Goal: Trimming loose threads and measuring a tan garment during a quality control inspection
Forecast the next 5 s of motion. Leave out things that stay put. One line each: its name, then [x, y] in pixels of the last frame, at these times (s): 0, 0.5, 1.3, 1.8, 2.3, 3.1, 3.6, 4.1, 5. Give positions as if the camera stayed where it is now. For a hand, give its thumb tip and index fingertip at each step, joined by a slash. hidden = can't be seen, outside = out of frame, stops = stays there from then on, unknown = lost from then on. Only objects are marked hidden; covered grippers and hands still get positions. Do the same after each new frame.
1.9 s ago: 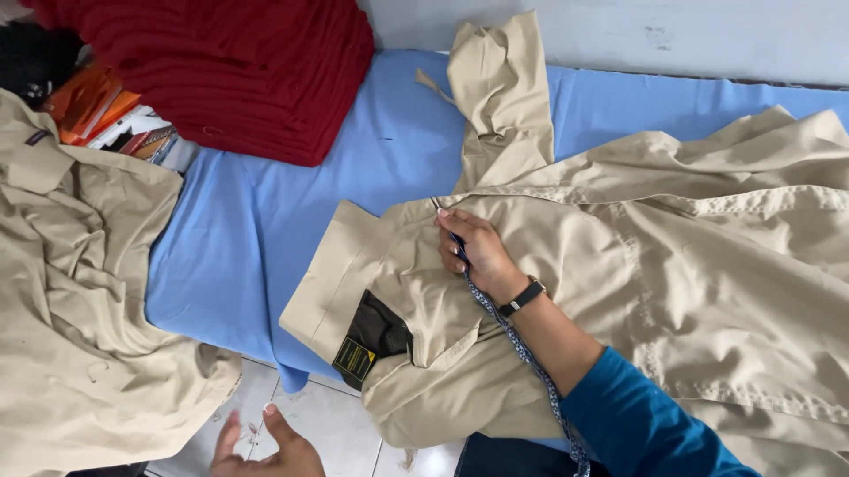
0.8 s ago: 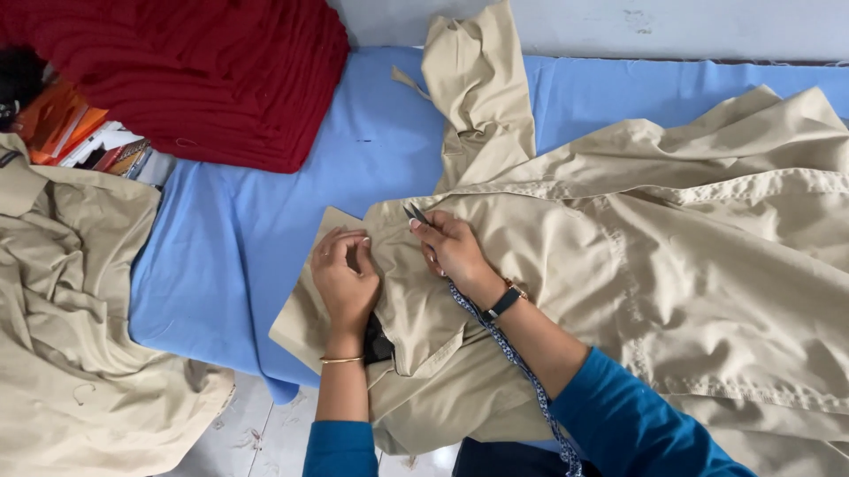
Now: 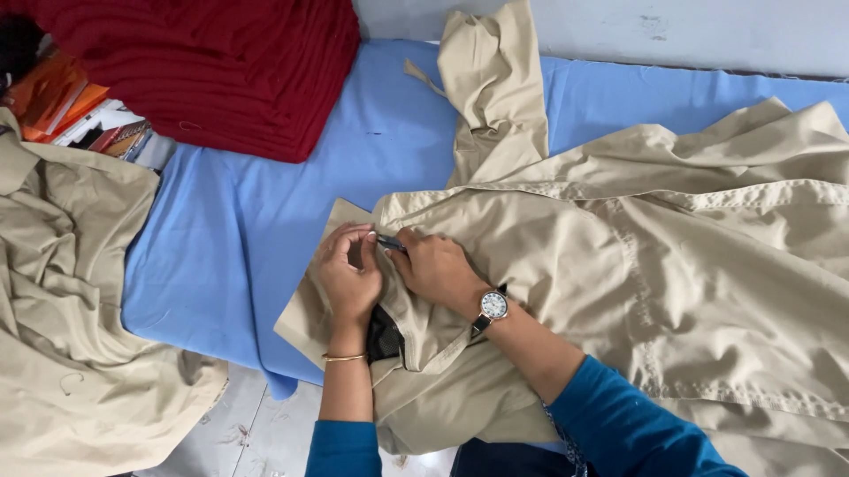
tan long-sleeved shirt: [624, 272] [632, 271] [615, 279] [589, 267] [593, 276] hidden hidden [687, 189] outside
black thread snips with blue lanyard: [393, 244] [395, 251] [714, 245] outside outside hidden hidden outside outside
left hand: [372, 231]/[370, 235] [347, 230]/[355, 235] [349, 235]/[331, 229] [341, 237]/[327, 233] [421, 263]/[372, 287] unknown
right hand: [392, 251]/[404, 247] [397, 260]/[405, 253] [692, 255]/[692, 230] outside outside unknown

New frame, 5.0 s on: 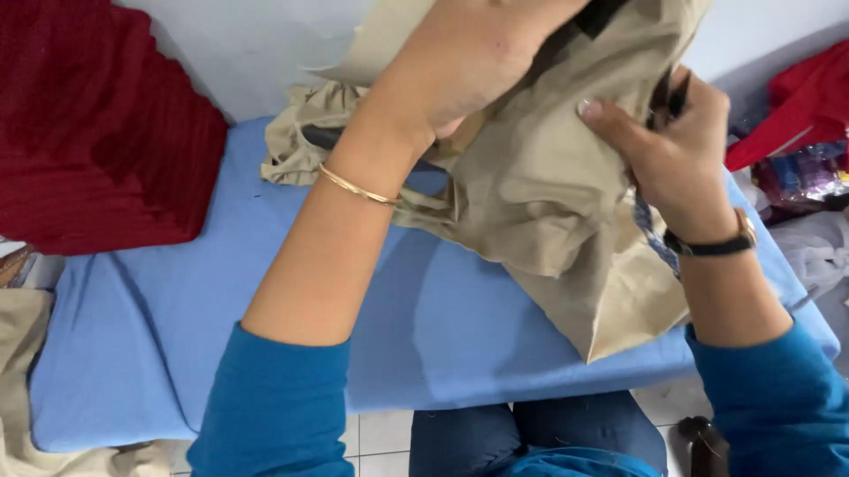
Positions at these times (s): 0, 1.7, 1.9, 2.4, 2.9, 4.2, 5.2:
tan long-sleeved shirt: [544, 186] [490, 221] [489, 227] [486, 237] [488, 238] [512, 214] [529, 193]
black thread snips with blue lanyard: [673, 97] hidden [445, 336] [402, 333] [400, 333] [408, 295] [772, 319]

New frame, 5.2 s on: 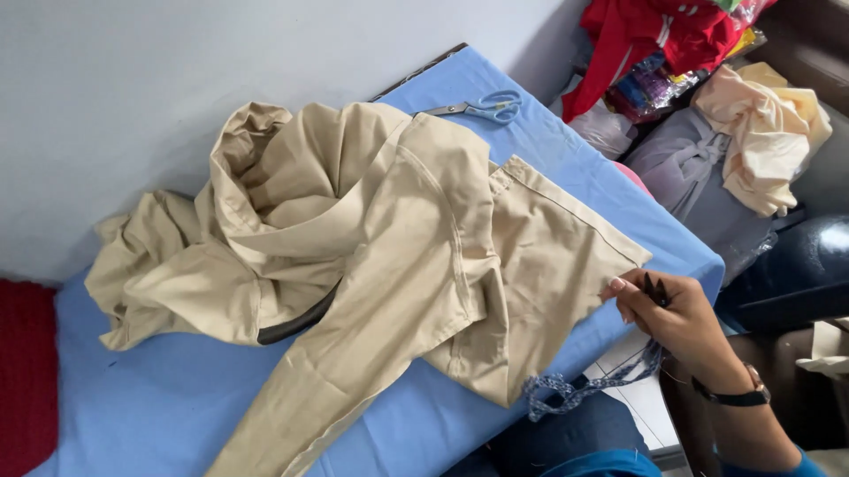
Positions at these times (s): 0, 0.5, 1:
tan long-sleeved shirt: [391, 252] [416, 240] [403, 228]
black thread snips with blue lanyard: [655, 290] [661, 274] [666, 258]
right hand: [615, 282]/[601, 299] [609, 264]/[640, 237] [636, 250]/[637, 258]

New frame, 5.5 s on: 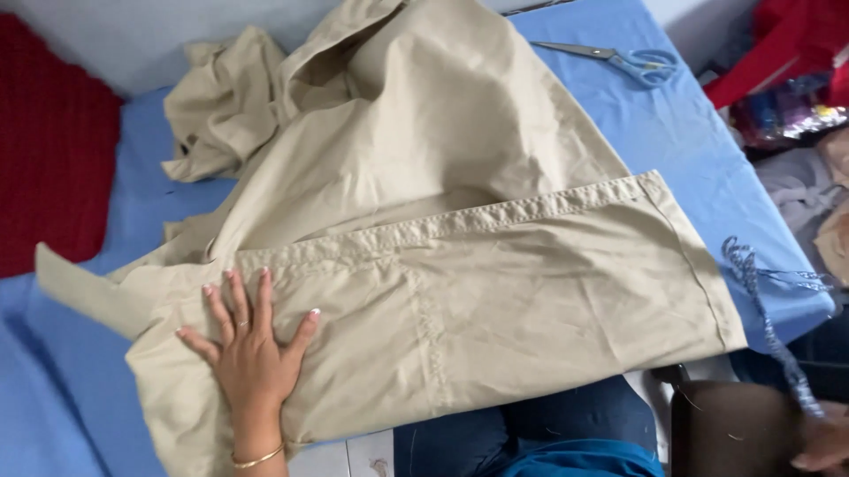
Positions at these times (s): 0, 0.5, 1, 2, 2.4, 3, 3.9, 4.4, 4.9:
tan long-sleeved shirt: [431, 238] [412, 243] [404, 242] [402, 238] stops
black thread snips with blue lanyard: hidden [518, 263] [535, 320] [446, 206] [441, 214] [436, 216] [385, 265] [384, 266] [376, 266]
left hand: [313, 318]/[263, 270] [312, 319]/[262, 273] [315, 319]/[264, 275] [358, 268]/[361, 267] [341, 267]/[348, 266] [370, 262]/[368, 265] [359, 260]/[355, 266] stops
right hand: [808, 435]/[808, 432] [504, 279]/[492, 250] [507, 340]/[512, 340] [418, 211]/[423, 223] [414, 221]/[420, 235] [407, 227]/[417, 241] [390, 274]/[405, 267] stops

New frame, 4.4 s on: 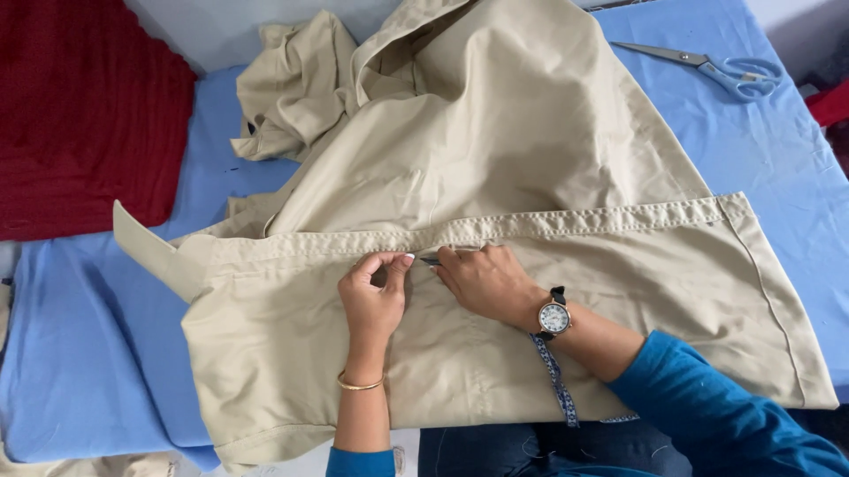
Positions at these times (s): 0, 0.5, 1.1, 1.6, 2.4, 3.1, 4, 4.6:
black thread snips with blue lanyard: [432, 261] [425, 260] [442, 246] [435, 253] [425, 260] [428, 266] [422, 263] [412, 267]
left hand: [411, 253]/[406, 260] [408, 253]/[403, 261] [418, 261]/[411, 260] [398, 256]/[398, 267] [405, 260]/[405, 271] [397, 259]/[400, 272] [378, 254]/[380, 264] [378, 255]/[381, 265]
right hand: [441, 268]/[455, 268] [436, 265]/[450, 269] [445, 256]/[457, 250] [438, 263]/[452, 257] [430, 270]/[449, 266] [432, 274]/[451, 272] [427, 272]/[445, 269] [418, 274]/[438, 275]

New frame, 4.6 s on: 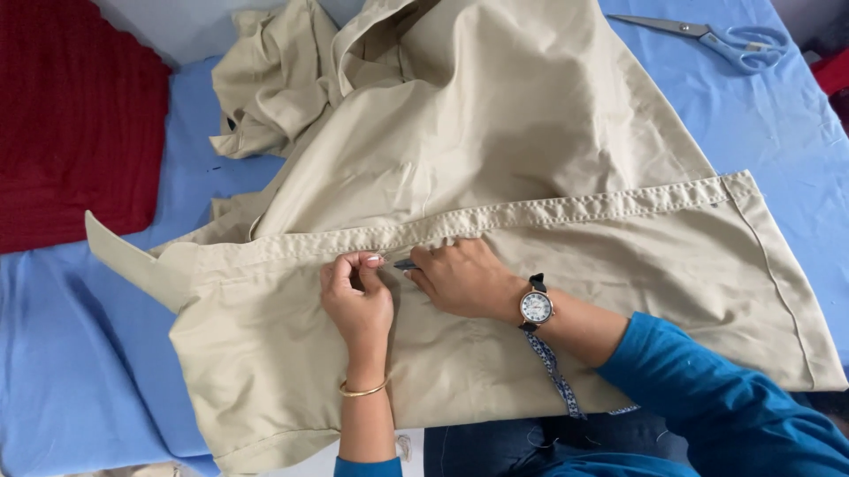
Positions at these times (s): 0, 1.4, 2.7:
tan long-sleeved shirt: [444, 228] [453, 257] [447, 239]
black thread snips with blue lanyard: [406, 265] [437, 225] [488, 186]
left hand: [371, 254]/[374, 264] [327, 322]/[341, 324] [384, 245]/[366, 219]
right hand: [413, 272]/[433, 272] [431, 230]/[451, 245] [477, 164]/[472, 183]

